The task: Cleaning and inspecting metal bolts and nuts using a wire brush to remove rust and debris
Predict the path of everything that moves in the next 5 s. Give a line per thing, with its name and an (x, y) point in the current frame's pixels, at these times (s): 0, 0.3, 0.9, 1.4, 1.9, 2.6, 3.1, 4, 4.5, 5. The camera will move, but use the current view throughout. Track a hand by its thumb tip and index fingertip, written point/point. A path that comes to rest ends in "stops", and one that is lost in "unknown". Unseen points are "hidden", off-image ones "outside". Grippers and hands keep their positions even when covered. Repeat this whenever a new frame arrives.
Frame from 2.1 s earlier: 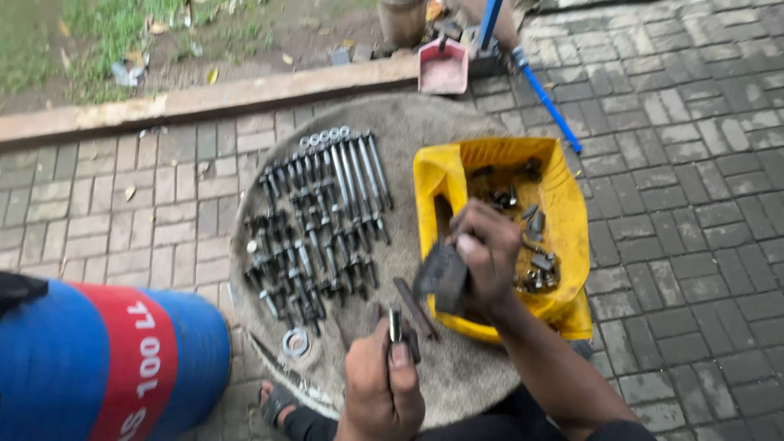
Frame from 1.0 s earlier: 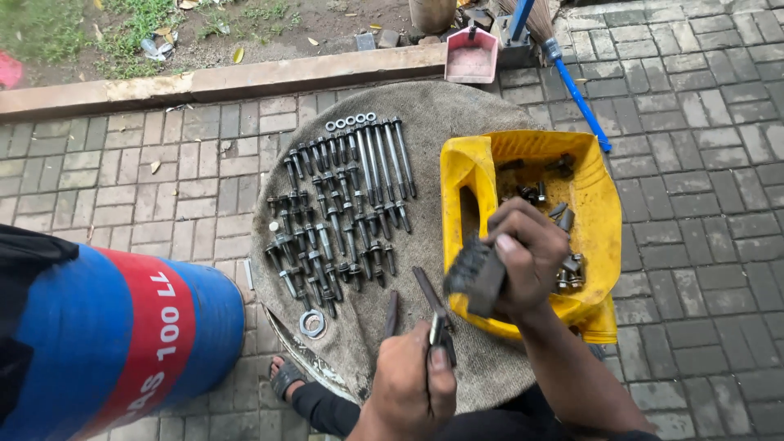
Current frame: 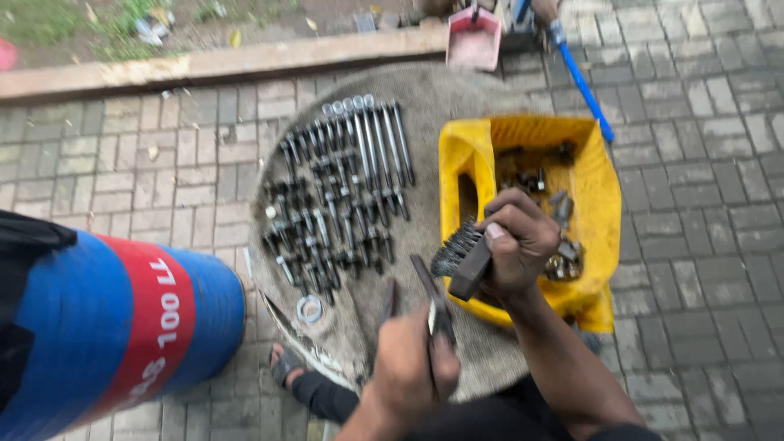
wire brush: (469, 255) (481, 313) (515, 330) (498, 339) (504, 251) (497, 262) (520, 318) (485, 271) (489, 271) (506, 334)
metal bolt: (435, 318) (441, 314) (434, 289) (441, 306) (449, 325) (448, 308) (444, 282) (444, 296) (439, 296) (438, 287)
left hand: (445, 340)/(449, 325) (469, 344)/(458, 299) (453, 309)/(446, 305) (488, 345)/(484, 327) (457, 342)/(461, 338) (457, 324)/(451, 309) (455, 304)/(448, 287) (450, 314)/(442, 282) (447, 313)/(442, 289) (448, 307)/(439, 284)
right hand: (491, 234)/(477, 232) (495, 283)/(483, 282) (527, 286)/(504, 276) (516, 311)/(491, 290) (526, 221)/(505, 221) (517, 243)/(501, 234) (539, 281)/(513, 270) (490, 246)/(486, 245) (508, 243)/(487, 242) (534, 338)/(501, 315)

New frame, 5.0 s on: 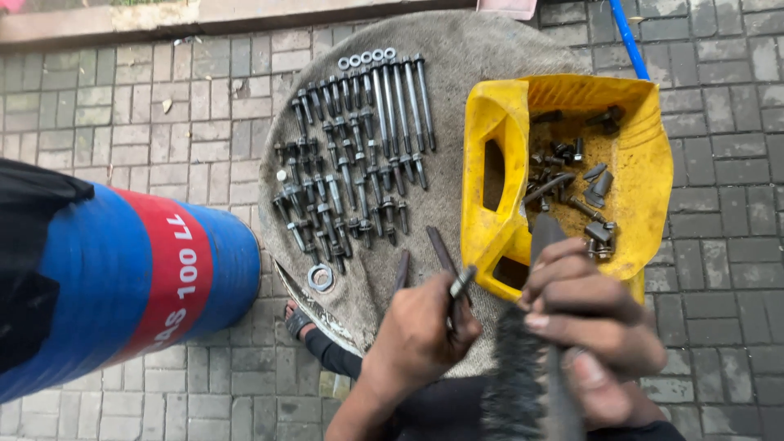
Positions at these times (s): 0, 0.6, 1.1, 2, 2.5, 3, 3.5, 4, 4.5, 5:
wire brush: (539, 355) (520, 278) (551, 372) (526, 352) (523, 261) (550, 369) (520, 322) (525, 289) (567, 392) (529, 369)
metal bolt: (461, 284) (445, 289) (452, 274) (456, 287) (459, 295) (466, 288) (466, 324) (451, 310) (454, 286) (454, 289)
left hand: (470, 307)/(462, 282) (455, 298)/(443, 273) (467, 282)/(454, 279) (480, 341)/(476, 298) (461, 316)/(467, 297) (478, 315)/(476, 295) (471, 350)/(477, 311) (463, 334)/(462, 318) (474, 317)/(464, 313) (501, 362)/(492, 310)
right hand: (573, 365)/(534, 331) (539, 246)/(519, 241) (584, 361)/(543, 325) (556, 337)/(514, 305) (553, 238)/(533, 227) (576, 345)/(541, 321) (548, 286)/(516, 276) (557, 267)/(537, 251) (610, 399)/(561, 355) (552, 351)/(518, 312)

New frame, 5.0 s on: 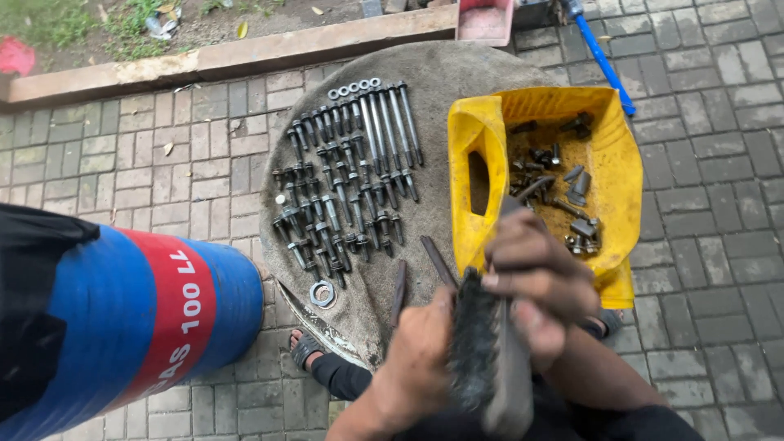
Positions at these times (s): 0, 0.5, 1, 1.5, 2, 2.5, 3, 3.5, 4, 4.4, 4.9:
wire brush: (497, 333) (502, 342) (480, 267) (494, 267) (519, 331) (489, 265) (501, 267) (514, 337) (481, 239) (488, 237) (508, 250)
metal bolt: (432, 278) (432, 281) (433, 291) (440, 293) (439, 262) (442, 275) (433, 293) (441, 268) (434, 267) (430, 278) (433, 258)
left hand: (482, 341)/(467, 293) (444, 302)/(448, 297) (442, 314)/(444, 298) (455, 312)/(450, 285) (456, 287)/(445, 274) (459, 298)/(444, 262) (444, 309)/(438, 278) (452, 285)/(448, 273) (441, 286)/(438, 266) (438, 293)/(432, 270) (441, 277)/(434, 259)
right hand: (514, 313)/(484, 285) (521, 318)/(488, 290) (497, 242)/(480, 234) (513, 238)/(494, 227) (535, 305)/(502, 285) (506, 232)/(486, 226) (511, 233)/(493, 227) (533, 332)/(503, 299) (503, 218)/(490, 212) (511, 207)/(499, 205) (531, 227)/(514, 217)

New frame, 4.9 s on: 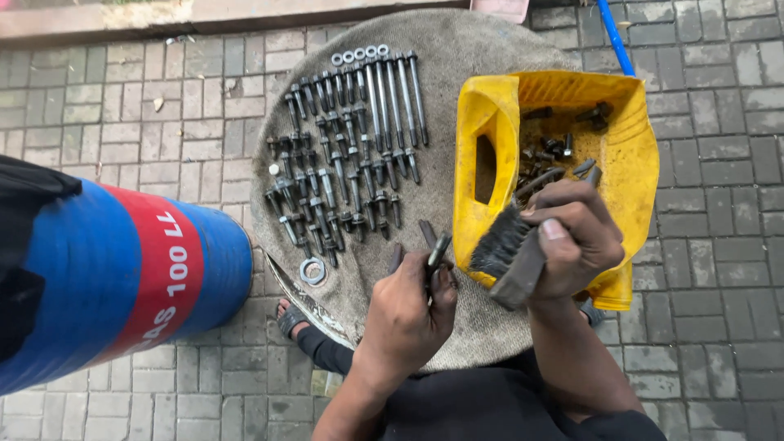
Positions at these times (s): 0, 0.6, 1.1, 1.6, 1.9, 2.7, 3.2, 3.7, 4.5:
wire brush: (514, 251) (527, 254) (510, 322) (464, 263) (542, 204) (587, 188) (582, 184) stops
metal bolt: (437, 255) (450, 259) (446, 244) (418, 265) (388, 275) (387, 337) (385, 324) (378, 318) (389, 336)
gray-brown woven cloth: (428, 189) (428, 189) (428, 189) (428, 189) (428, 189) (428, 189) (428, 189) (428, 189) (410, 195)
left hand: (445, 275)/(439, 256) (444, 276)/(460, 273) (446, 268)/(457, 254) (418, 294)/(418, 262) (389, 294)/(393, 283) (380, 350)/(381, 328) (362, 351)/(360, 340) (365, 363)/(373, 338) (392, 344)/(384, 351)
right hand: (546, 232)/(528, 219) (552, 229)/(530, 226) (532, 283)/(504, 265) (490, 235)/(474, 227) (573, 181)/(574, 198) (566, 190)/(578, 200) (388, 335)/(382, 313) (393, 328)/(374, 312) (391, 323)/(416, 335)

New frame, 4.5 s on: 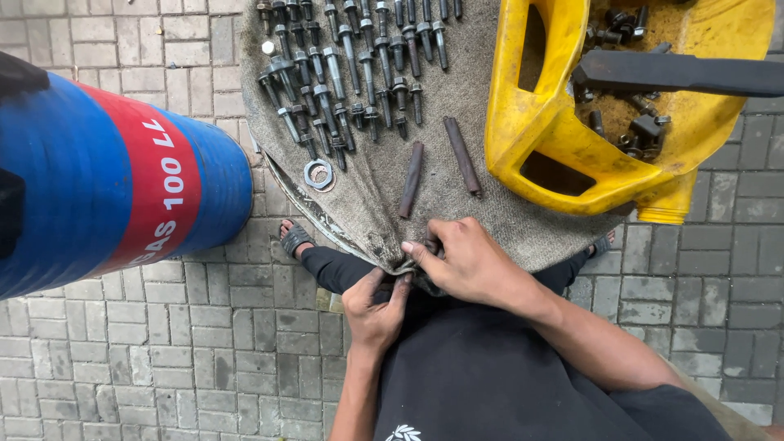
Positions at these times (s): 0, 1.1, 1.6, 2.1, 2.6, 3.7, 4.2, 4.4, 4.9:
right hand: (410, 249)/(437, 262) (423, 259)/(413, 258) (426, 256)/(429, 258) (426, 256)/(427, 258) (429, 259)/(431, 261) (429, 263)/(427, 255) (432, 262)/(429, 251) (431, 267)/(427, 249) (427, 254)/(423, 256)

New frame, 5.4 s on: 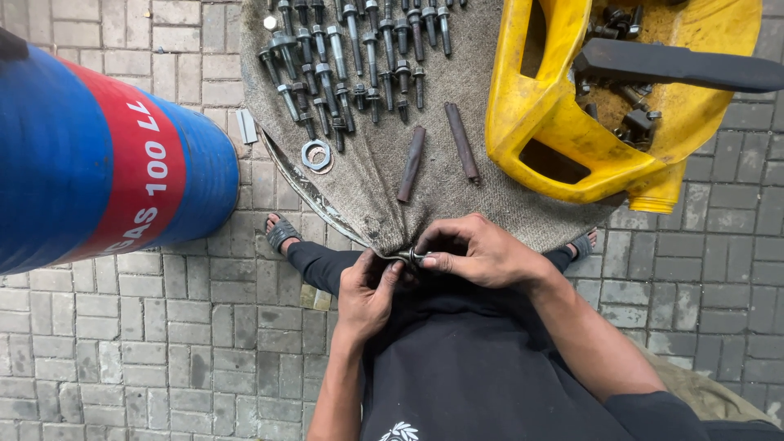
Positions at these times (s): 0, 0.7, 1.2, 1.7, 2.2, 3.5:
left hand: (399, 260)/(402, 253) (400, 259)/(403, 250) (401, 261)/(403, 250) (400, 260)/(405, 254) (405, 259)/(401, 276) (399, 256)/(398, 283)
right hand: (425, 261)/(424, 258) (426, 260)/(424, 258) (429, 261)/(423, 257) (429, 259)/(422, 257) (421, 253)/(419, 249) (415, 248)/(416, 239)

